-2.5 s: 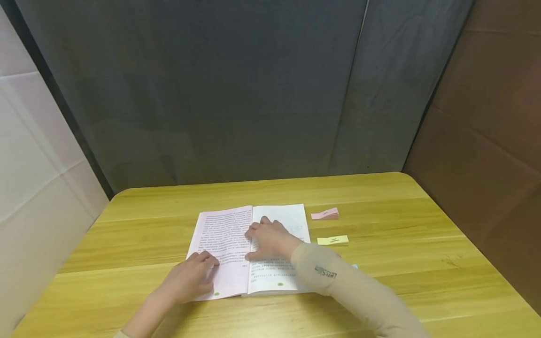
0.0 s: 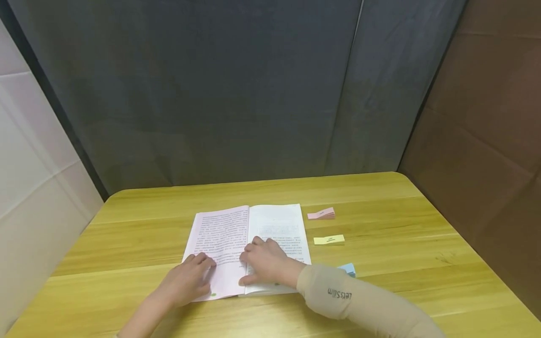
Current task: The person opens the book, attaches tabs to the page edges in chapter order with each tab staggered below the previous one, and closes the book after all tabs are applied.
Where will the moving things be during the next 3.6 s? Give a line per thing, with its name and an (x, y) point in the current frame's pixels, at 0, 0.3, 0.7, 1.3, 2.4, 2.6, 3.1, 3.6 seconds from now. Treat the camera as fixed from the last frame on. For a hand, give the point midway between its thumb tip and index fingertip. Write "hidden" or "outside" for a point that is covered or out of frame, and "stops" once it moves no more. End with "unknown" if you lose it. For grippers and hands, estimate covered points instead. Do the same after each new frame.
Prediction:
right hand: (231, 271) (231, 273) (233, 281) (234, 286) (233, 282) (235, 281) (258, 280) unknown

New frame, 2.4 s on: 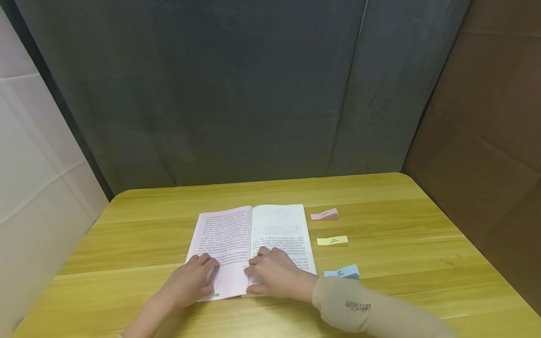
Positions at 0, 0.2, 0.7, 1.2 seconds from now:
right hand: (236, 282) (238, 281) (261, 281) unknown

